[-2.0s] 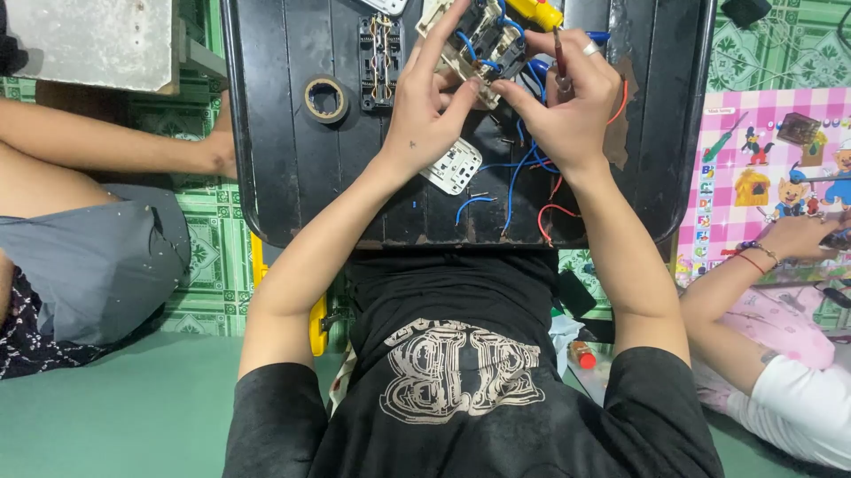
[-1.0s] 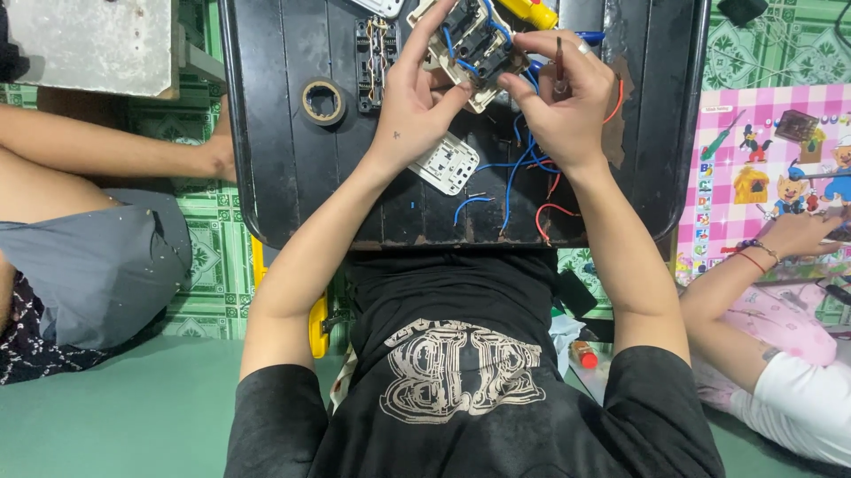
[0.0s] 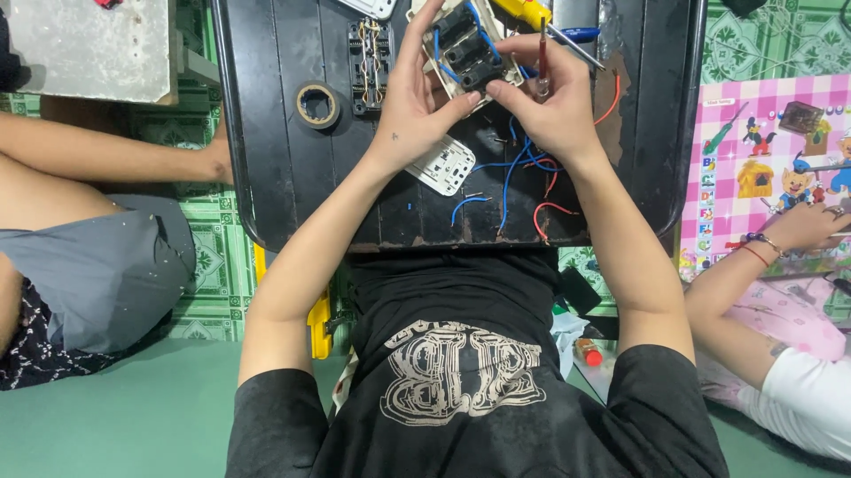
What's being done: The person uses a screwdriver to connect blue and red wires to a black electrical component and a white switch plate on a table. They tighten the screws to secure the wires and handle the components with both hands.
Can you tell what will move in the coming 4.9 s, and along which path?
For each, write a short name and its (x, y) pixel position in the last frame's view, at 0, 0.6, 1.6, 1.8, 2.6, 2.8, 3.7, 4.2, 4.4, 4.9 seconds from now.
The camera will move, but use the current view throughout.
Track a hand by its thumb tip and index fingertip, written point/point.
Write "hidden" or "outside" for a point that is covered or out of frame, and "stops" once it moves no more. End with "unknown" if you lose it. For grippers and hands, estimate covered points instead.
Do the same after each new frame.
cream outlet housing: (464, 46) (469, 44) (464, 77) (464, 72) (467, 55) (467, 54) (469, 57) (470, 57) (467, 58) (472, 63)
black socket module with blue wires: (479, 69) (484, 75) (491, 72) (488, 73) (496, 52) (500, 51) (505, 52) (504, 54) (503, 54) (507, 40)
small red screwdriver: (543, 56) (554, 57) (556, 53) (558, 49) (565, 37) (571, 34) (576, 27) stops
left hand: (480, 89)/(442, 3) (484, 95)/(452, 9) (484, 128)/(456, 20) (483, 125)/(453, 18) (470, 83)/(455, 77) (467, 78)/(457, 76) (474, 88)/(464, 78) (474, 81)/(463, 84) (479, 87)/(462, 86) (470, 76)/(468, 70)
right hand: (492, 80)/(497, 50) (494, 83)/(507, 59) (508, 57)/(515, 71) (504, 58)/(522, 38) (520, 43)/(510, 32) (533, 39)/(519, 29) (542, 32)/(527, 29) stops

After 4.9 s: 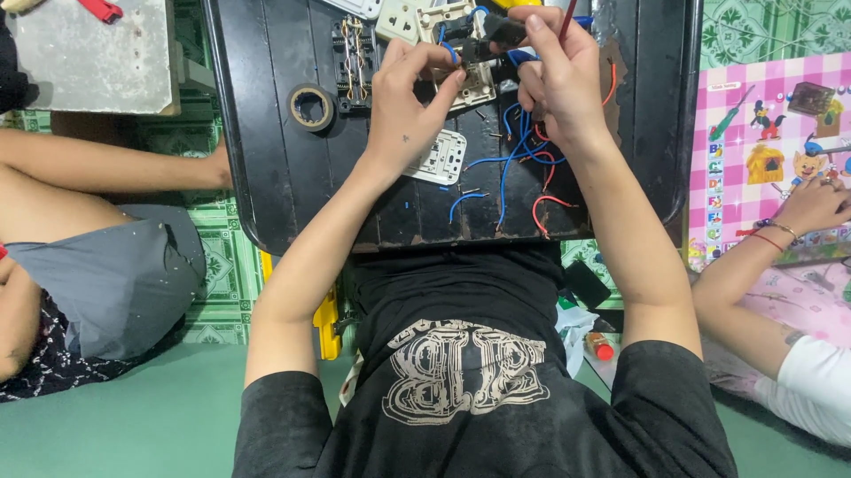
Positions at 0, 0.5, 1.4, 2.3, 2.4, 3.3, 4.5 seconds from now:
left hand: (459, 74)/(456, 68) (456, 70)/(451, 55) (454, 64)/(455, 49) (461, 73)/(427, 38) (459, 71)/(427, 37) (435, 89)/(419, 42) (458, 95)/(448, 93)
right hand: (529, 24)/(513, 21) (498, 39)/(512, 12) (494, 43)/(515, 13) (490, 53)/(515, 20) stops

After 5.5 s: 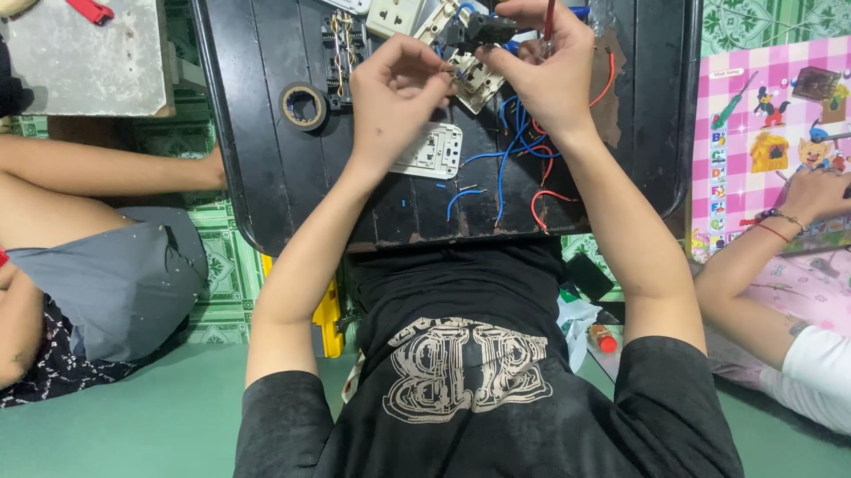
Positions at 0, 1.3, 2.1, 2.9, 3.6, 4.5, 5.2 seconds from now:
left hand: (446, 74)/(440, 71) (450, 57)/(449, 48) (444, 55)/(454, 19) (447, 53)/(454, 36) (443, 49)/(436, 26) (444, 46)/(449, 13) (424, 58)/(425, 61)

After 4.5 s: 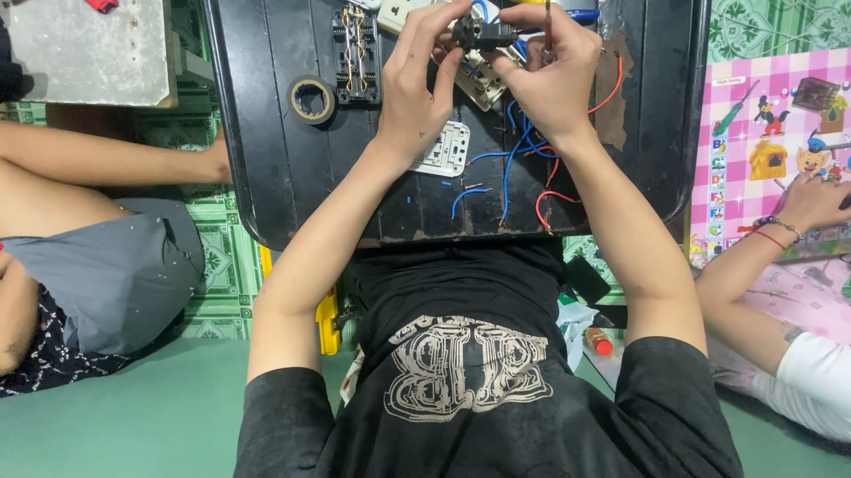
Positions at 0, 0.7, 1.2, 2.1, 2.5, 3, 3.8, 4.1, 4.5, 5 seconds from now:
small red screwdriver: (548, 31) (552, 32) (553, 32) (550, 32) (551, 32) (550, 32) (550, 32) (547, 31) (544, 37) (523, 56)
left hand: (458, 43)/(466, 10) (438, 54)/(439, 57) (432, 86)/(427, 85) (465, 67)/(468, 54) (456, 57)/(480, 52) (478, 87)/(476, 57) (469, 69)/(464, 41) (468, 63)/(475, 48) (465, 54)/(466, 52) (466, 57)/(479, 41)

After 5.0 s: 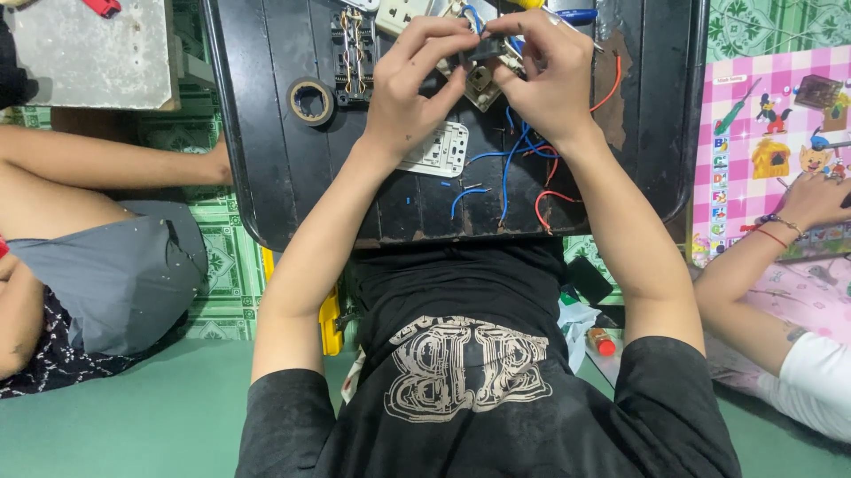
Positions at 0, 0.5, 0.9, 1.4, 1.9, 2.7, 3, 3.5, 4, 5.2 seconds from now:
cream outlet housing: (475, 68) (475, 68) (475, 68) (475, 68) (484, 58) (504, 57) (490, 57) (472, 60) (484, 57) (462, 59)
black socket module with blue wires: (484, 50) (481, 68) (476, 76) (479, 65) (488, 66) (491, 74) (486, 76) (467, 64) stops
small red screwdriver: (520, 56) (510, 65) (502, 73) (512, 70) (513, 68) (514, 65) (497, 66) (492, 75) (491, 76) (523, 47)
left hand: (462, 58)/(475, 42) (479, 73)/(478, 54) (477, 77)/(483, 61) (463, 62)/(479, 45) (470, 71)/(486, 49) (472, 65)/(484, 38) (459, 66)/(476, 44) (455, 67)/(468, 41) (452, 74)/(463, 28) (464, 71)/(459, 35)
right hand: (499, 52)/(491, 32) (511, 59)/(489, 48) (498, 77)/(481, 55) (494, 81)/(499, 66) (495, 78)/(500, 54) (492, 85)/(488, 52) (481, 90)/(485, 53) (475, 87)/(481, 54) (476, 90)/(478, 57) (502, 54)/(495, 30)

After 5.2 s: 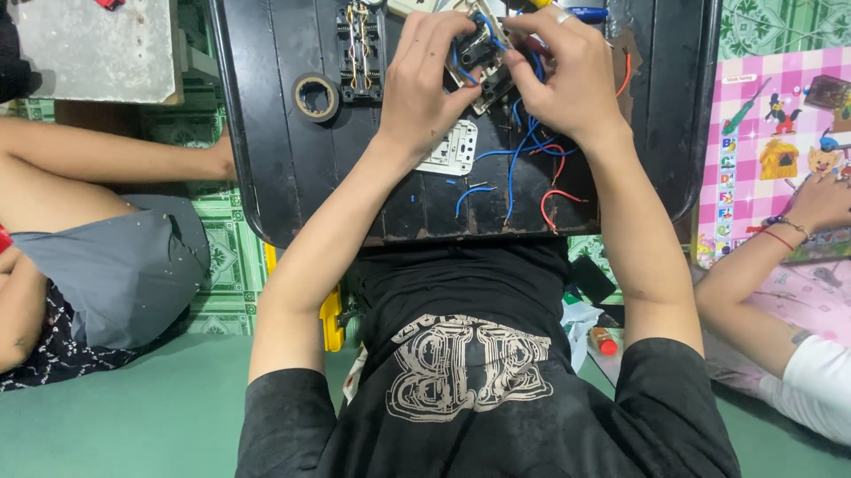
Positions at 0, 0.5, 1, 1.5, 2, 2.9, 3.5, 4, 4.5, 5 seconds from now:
cream outlet housing: (481, 56) (486, 31) (489, 24) (489, 20) (489, 26) (478, 27) (474, 37) (474, 39) (486, 35) (486, 38)
black socket module with blue wires: (479, 56) (488, 63) (495, 63) (494, 59) (493, 59) (490, 50) (485, 44) (485, 52) (487, 75) (487, 75)
small red screwdriver: (535, 45) (543, 46) (566, 56) (567, 58) hidden hidden hidden hidden hidden hidden
left hand: (473, 68)/(469, 31) (488, 68)/(484, 41) (479, 86)/(457, 62) (474, 71)/(463, 49) (474, 74)/(443, 20) (471, 69)/(457, 7) (475, 63)/outside (464, 70)/outside (463, 87)/(459, 16) (460, 83)/(448, 8)
right hand: (512, 52)/(506, 27) (503, 61)/(503, 10) (505, 65)/(521, 22) (500, 61)/(546, 24) (501, 61)/(517, 40) (496, 51)/(508, 43) (491, 50)/(513, 51) (492, 56)/(512, 44) (495, 74)/(516, 67) (499, 73)/(519, 60)

